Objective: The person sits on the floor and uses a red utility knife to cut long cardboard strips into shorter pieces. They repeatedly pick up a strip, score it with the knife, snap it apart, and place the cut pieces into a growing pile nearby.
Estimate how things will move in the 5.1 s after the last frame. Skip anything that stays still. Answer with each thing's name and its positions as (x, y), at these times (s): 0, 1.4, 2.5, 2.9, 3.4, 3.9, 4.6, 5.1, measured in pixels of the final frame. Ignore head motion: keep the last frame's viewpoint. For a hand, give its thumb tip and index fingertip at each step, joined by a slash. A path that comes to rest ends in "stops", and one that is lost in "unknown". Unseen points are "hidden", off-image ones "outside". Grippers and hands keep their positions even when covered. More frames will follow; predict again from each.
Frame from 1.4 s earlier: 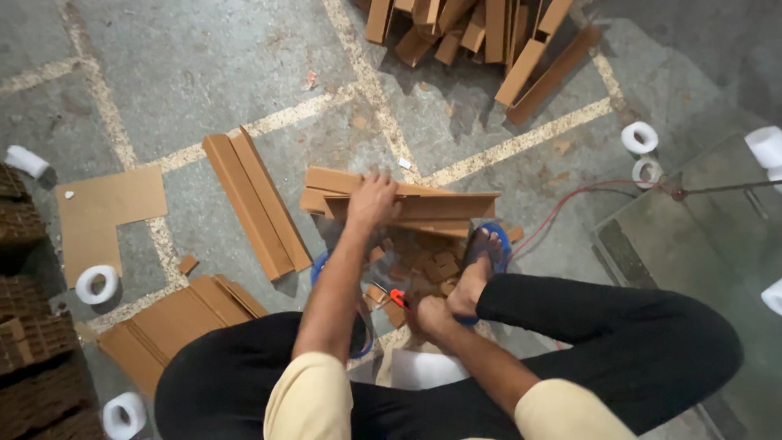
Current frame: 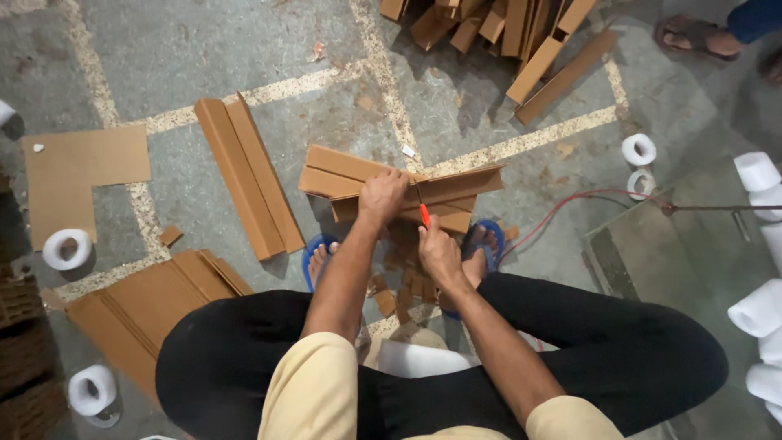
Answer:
red utility knife: (424, 215) (427, 208) (398, 306) stops
notched cardboard template strip: (418, 196) (413, 197) (412, 202) (411, 215) (422, 230) stops
folded cardboard strip: (418, 185) (412, 186) (418, 190) (434, 138) (502, 147) (526, 169) (462, 162) (501, 110)
left hand: (399, 189)/(401, 183) (405, 191)/(407, 187) (392, 210)/(404, 189) (410, 192)/(414, 168) (476, 153)/(483, 161) (480, 169)/(484, 168) (434, 158)/(427, 153) (422, 146)/(413, 134)
right hand: (421, 228)/(430, 222) (425, 222)/(436, 220) (420, 193)/(417, 183) (447, 139)/(440, 124) (495, 160)/(493, 163) (495, 175)/(489, 176) (447, 230)/(439, 219) (476, 177)/(484, 167)

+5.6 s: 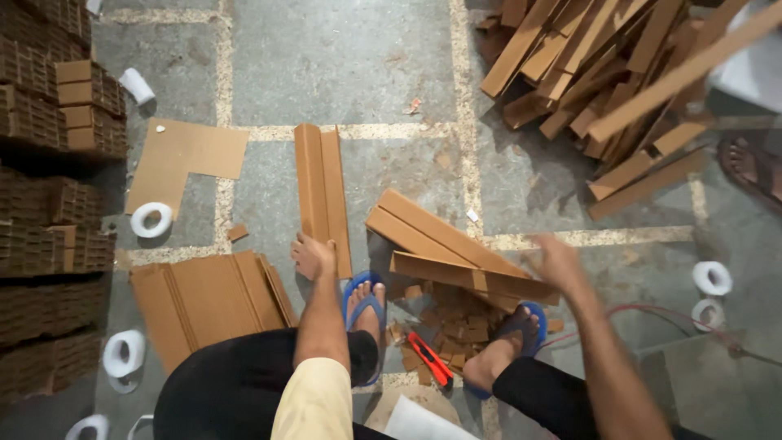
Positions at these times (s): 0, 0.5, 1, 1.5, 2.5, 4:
red utility knife: (429, 359) (429, 359) (429, 359) (429, 359) (429, 359) (494, 252)
notched cardboard template strip: (474, 279) (481, 267) (491, 244) (478, 236) (490, 229) (492, 231)
folded cardboard strip: (690, 67) (686, 125) stops
folded cardboard strip: (313, 196) (390, 124) (480, 221) (478, 225) (489, 218) (492, 220)
left hand: (332, 240)/(302, 236) (376, 181)/(363, 162) (441, 212)/(433, 203) (394, 211)/(393, 204) (395, 205)/(388, 192) (471, 219)/(469, 217)
right hand: (523, 253)/(528, 234) (521, 275)/(513, 261) (520, 246)/(518, 236) (541, 250)/(566, 241) (540, 255)/(560, 252) (481, 263)/(492, 254)

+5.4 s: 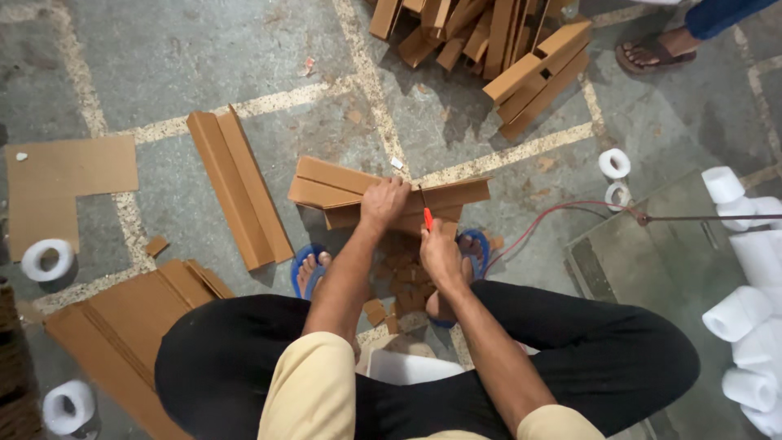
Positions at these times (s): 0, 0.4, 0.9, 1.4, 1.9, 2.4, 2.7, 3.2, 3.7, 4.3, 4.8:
red utility knife: (428, 220) (423, 202) (411, 278) (406, 308) stops
notched cardboard template strip: (411, 203) (413, 199) (418, 206) (406, 205) (384, 249) (384, 249) (384, 249) (384, 249) (384, 249) (371, 255) (389, 269)
folded cardboard strip: (411, 192) (413, 189) (418, 196) (408, 191) (510, 140) (537, 194) (496, 182) (484, 159) (520, 73) (577, 48) (577, 48)
folded cardboard strip: (230, 191) (230, 191) (230, 191) (230, 191) (230, 191) (230, 191) (230, 191) (230, 191) (230, 191) (239, 204) (236, 205)
left hand: (402, 193)/(403, 192) (405, 196)/(404, 193) (402, 200)/(405, 184) (396, 214)/(399, 202) (456, 164)/(453, 160) (471, 174)/(467, 169) (460, 169)/(466, 173) (432, 158)/(425, 161) (409, 154)/(403, 148) (272, 248)/(241, 253) (268, 243)/(238, 246)
right hand: (424, 230)/(435, 227) (422, 211)/(427, 207) (412, 288)/(419, 282) (410, 187)/(409, 185) (470, 156)/(472, 150) (483, 178)/(482, 182) (483, 177)/(476, 184) (435, 256)/(426, 236) (481, 173)/(483, 170) (451, 236)/(455, 217) (458, 236)/(452, 223)

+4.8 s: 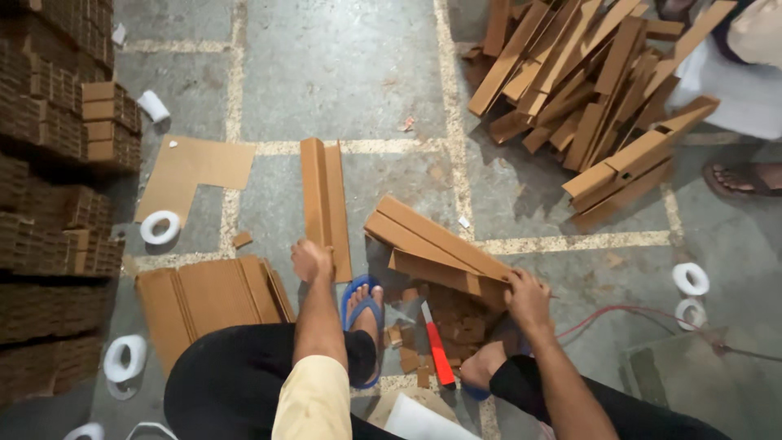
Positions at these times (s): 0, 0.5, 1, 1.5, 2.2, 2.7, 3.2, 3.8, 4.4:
red utility knife: (439, 351) (439, 351) (439, 351) (439, 351) (439, 351) (439, 351) (448, 327) (488, 264) (482, 254)
notched cardboard template strip: (458, 279) (462, 294) (469, 312) (475, 275) (487, 245) (489, 231) (495, 242) (489, 228) (490, 216)
folded cardboard strip: (315, 208) (336, 153) (457, 259) (459, 258) (469, 242) (468, 235) (475, 241) (474, 224) (476, 224)
left hand: (332, 248)/(306, 243) (339, 197)/(357, 193) (432, 237)/(436, 235) (411, 250)/(411, 245) (393, 221)/(390, 215) (393, 220)/(387, 215) (455, 241)/(457, 226) (456, 227)/(456, 226) (458, 225)/(460, 223)
right hand: (509, 288)/(506, 273) (509, 290)/(507, 277) (512, 292)/(508, 277) (504, 266)/(502, 250) (540, 267)/(544, 258) (537, 260)/(543, 258) (449, 342)/(454, 329) (477, 279)/(489, 262) (473, 270)/(483, 260)

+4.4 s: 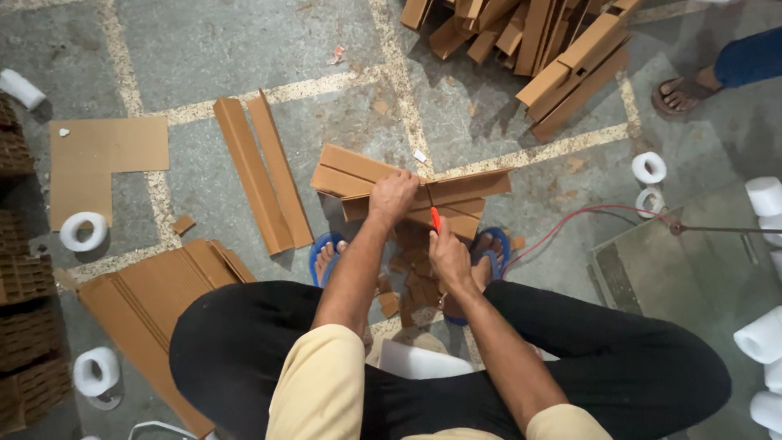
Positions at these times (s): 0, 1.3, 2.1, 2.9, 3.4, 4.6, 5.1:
red utility knife: (435, 220) (441, 223) (427, 194) (421, 297) stops
notched cardboard template strip: (426, 197) (423, 201) (432, 184) (425, 207) (437, 233) stops
folded cardboard strip: (426, 185) (424, 187) (431, 185) (421, 192) (448, 155) (483, 164) (427, 139)
left hand: (410, 187)/(411, 184) (409, 190)/(414, 181) (412, 193)/(413, 189) (398, 217)/(410, 192) (440, 204)/(433, 186) (472, 179)/(476, 181) (417, 155)/(418, 153)
right hand: (431, 232)/(441, 219) (439, 239)/(453, 226) (431, 209)/(436, 204) (426, 218)/(431, 201) (468, 159)/(466, 150) (484, 183)/(482, 196) (436, 229)/(432, 226)

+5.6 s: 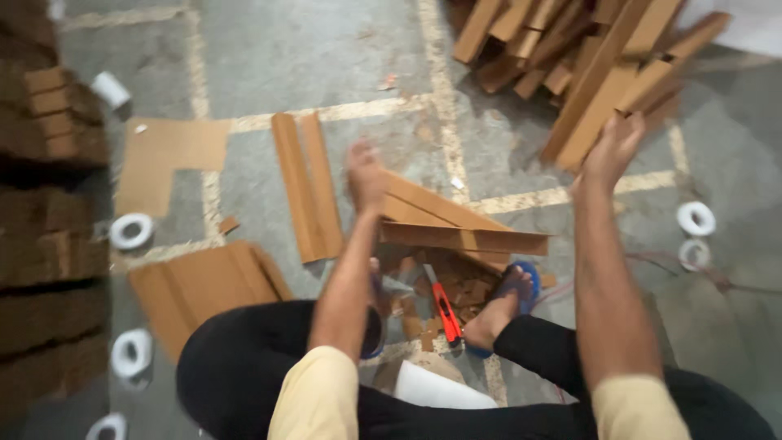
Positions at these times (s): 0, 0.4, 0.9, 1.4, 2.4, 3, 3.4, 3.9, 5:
red utility knife: (445, 310) (445, 310) (445, 310) (445, 310) (445, 310) (445, 310) (445, 310) (433, 297) (456, 255)
notched cardboard template strip: (464, 240) (443, 233) (445, 287) (461, 275) (465, 237) (469, 233) (451, 213) (456, 221) (451, 238)
folded cardboard strip: (605, 83) (590, 107) stops
folded cardboard strip: (323, 185) (310, 190) (456, 179) (455, 253) (463, 225) (464, 224) (450, 206) (455, 211) (450, 226)
left hand: (373, 155)/(365, 145) (315, 240)/(296, 236) (376, 183)/(388, 176) (410, 251)/(404, 227) (358, 213)/(356, 204) (383, 213)/(385, 206) (427, 220)/(429, 216) stops
right hand: (611, 128)/(627, 118) (481, 249)/(485, 230) (493, 255)/(485, 244) (494, 251)/(495, 245) (517, 241)/(519, 236) (522, 246)/(524, 239) (478, 276)/(483, 280) (439, 318)/(440, 304) (453, 265)/(463, 249)

